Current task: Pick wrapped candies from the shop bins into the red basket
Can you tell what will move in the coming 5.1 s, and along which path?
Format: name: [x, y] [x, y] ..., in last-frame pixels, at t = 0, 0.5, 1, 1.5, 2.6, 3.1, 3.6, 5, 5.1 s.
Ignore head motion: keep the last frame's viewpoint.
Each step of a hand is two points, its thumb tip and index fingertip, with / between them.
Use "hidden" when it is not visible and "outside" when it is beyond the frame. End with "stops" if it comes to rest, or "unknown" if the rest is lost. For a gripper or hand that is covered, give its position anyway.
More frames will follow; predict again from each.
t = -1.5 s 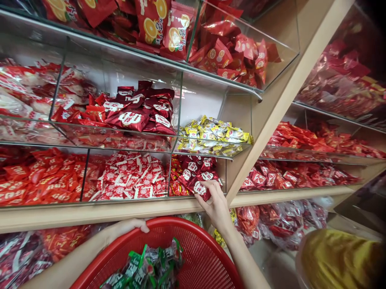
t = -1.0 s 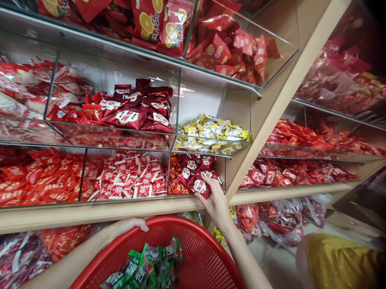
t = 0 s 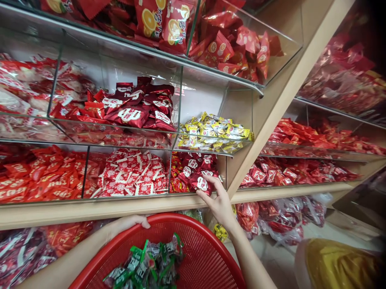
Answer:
red plastic basket: [164, 261] [165, 261] [162, 274] outside [160, 285] [167, 273] hidden outside outside
dark red wrapped candy: [203, 185] [209, 182] [208, 183] [194, 281] [186, 286] outside stops
dark red wrapped candy: hidden hidden hidden hidden hidden [212, 176] [212, 178] [194, 280] [193, 279]
right hand: [201, 191]/[203, 176] [208, 189]/[210, 176] [208, 189]/[210, 177] outside/[189, 274] outside/[190, 277] [210, 177]/[214, 174] [211, 172]/[212, 176] outside/[196, 270] outside/[193, 268]

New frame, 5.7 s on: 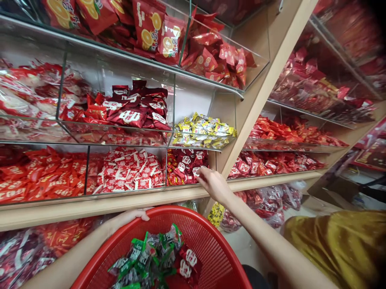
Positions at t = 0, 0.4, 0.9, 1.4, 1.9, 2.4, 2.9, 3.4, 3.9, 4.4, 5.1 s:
red plastic basket: [166, 258] [165, 253] [163, 256] [164, 255] [164, 254] [165, 246] [165, 235] stops
dark red wrapped candy: hidden hidden hidden hidden hidden hidden hidden hidden hidden [187, 160] [209, 178]
left hand: [148, 219]/[160, 208] [146, 219]/[159, 209] [146, 219]/[159, 210] [146, 220]/[159, 210] [146, 219]/[159, 211] [145, 219]/[159, 210] [145, 219]/[157, 213] [145, 219]/[156, 213] [144, 219]/[154, 215] unknown
right hand: [200, 178]/[197, 177] [173, 166]/[184, 161] [184, 167]/[190, 169] [185, 176]/[190, 169] [187, 172]/[194, 167] [190, 161]/[191, 158] [181, 168]/[181, 160] [181, 169]/[176, 162] [184, 164]/[183, 162] [186, 157]/[187, 160] [213, 173]/[207, 173]

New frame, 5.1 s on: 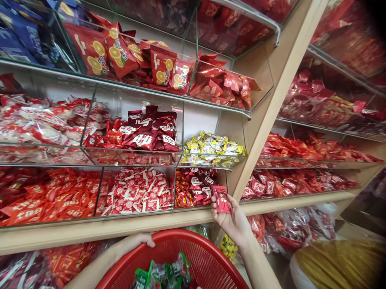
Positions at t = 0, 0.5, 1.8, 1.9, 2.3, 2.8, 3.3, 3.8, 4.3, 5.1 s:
red plastic basket: [173, 268] [173, 270] outside outside outside outside outside outside outside outside
dark red wrapped candy: [221, 200] [208, 204] outside outside outside outside outside outside stops
right hand: [225, 194]/[219, 194] [206, 208]/[210, 192] outside/[197, 280] outside/[198, 277] outside/[204, 272] outside/[200, 286] outside/[191, 276] outside/[193, 273] [202, 191]/[206, 190] [198, 183]/[191, 176]

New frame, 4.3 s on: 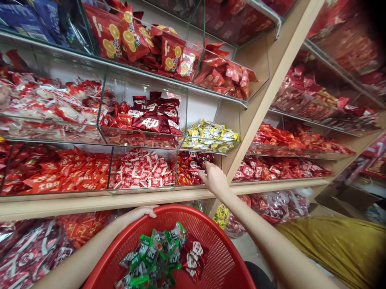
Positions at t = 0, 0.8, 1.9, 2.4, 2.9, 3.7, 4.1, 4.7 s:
red plastic basket: [171, 257] [169, 262] [166, 280] [166, 280] [169, 284] [169, 284] [170, 283] outside
pile of green wrapped candies: [154, 258] [154, 258] [154, 258] [154, 258] [154, 258] [154, 258] [152, 284] outside
left hand: [154, 217]/[166, 210] [154, 217]/[166, 209] [156, 217]/[165, 209] [156, 218]/[165, 209] [154, 219]/[163, 213] [165, 231]/[164, 230] [171, 247]/[172, 240] [174, 251]/[178, 234]
right hand: [201, 171]/[203, 170] [197, 165]/[191, 159] outside/[186, 281] [189, 281]/[187, 274] [232, 255]/[226, 233] [216, 232]/[213, 223] stops

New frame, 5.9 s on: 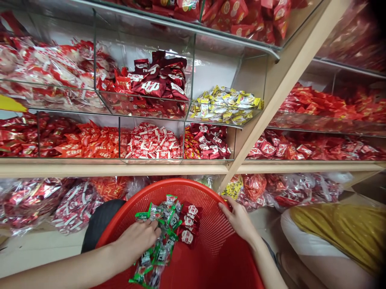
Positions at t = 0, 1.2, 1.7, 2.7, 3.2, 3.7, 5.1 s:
red plastic basket: [176, 243] [175, 245] [175, 245] [174, 242] [175, 246] [176, 244] [177, 223]
pile of green wrapped candies: [156, 239] [153, 240] [150, 239] [148, 236] [149, 237] [149, 235] [145, 226]
left hand: [145, 239]/[158, 236] [168, 186]/[165, 183] [165, 186]/[163, 183] [165, 185]/[164, 183] [165, 186]/[164, 183] [165, 186]/[164, 183] [164, 186]/[168, 185]
right hand: [221, 203]/[219, 198] [217, 204]/[214, 195] [160, 276]/[163, 247] [170, 203]/[166, 193] [147, 286]/[167, 269] outside/[165, 287] [216, 149]/[217, 149]

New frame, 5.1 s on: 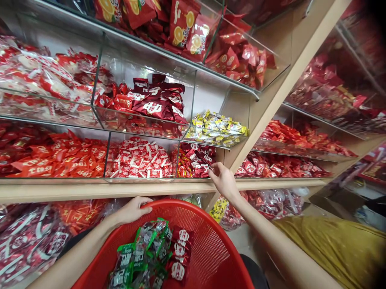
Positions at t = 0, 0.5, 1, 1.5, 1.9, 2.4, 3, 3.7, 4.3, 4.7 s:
red plastic basket: [168, 255] [165, 268] [164, 274] [163, 277] stops
dark red wrapped candy: hidden [196, 164] [199, 163] [195, 226] [193, 234] [193, 238] [189, 244] [177, 254] [177, 265] [177, 265]
right hand: [210, 169]/[210, 169] [194, 167]/[199, 161] [196, 166]/[199, 161] [196, 233]/[193, 217] [196, 241]/[190, 220] [197, 245]/[189, 219] [195, 252]/[184, 233] [177, 270]/[174, 260] outside outside/[159, 288]

